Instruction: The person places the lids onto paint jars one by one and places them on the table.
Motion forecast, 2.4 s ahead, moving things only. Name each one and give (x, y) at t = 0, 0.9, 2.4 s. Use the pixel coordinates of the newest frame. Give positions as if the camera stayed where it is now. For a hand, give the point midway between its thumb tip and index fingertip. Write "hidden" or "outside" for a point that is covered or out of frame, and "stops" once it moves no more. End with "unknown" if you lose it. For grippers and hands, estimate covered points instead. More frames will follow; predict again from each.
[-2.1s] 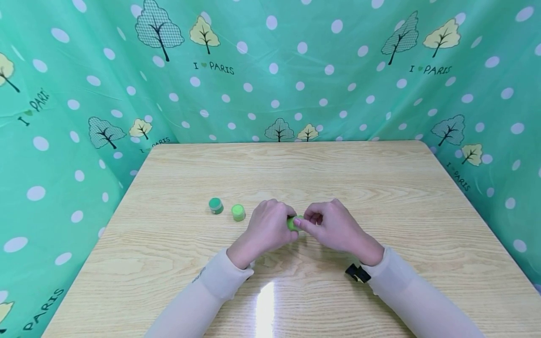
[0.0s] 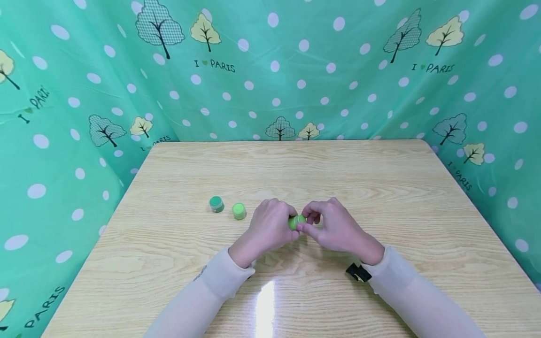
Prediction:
light green paint jar with lid: (297, 223) (297, 222) (281, 209)
left hand: (293, 231) (292, 231) (281, 215)
right hand: (297, 228) (296, 226) (302, 215)

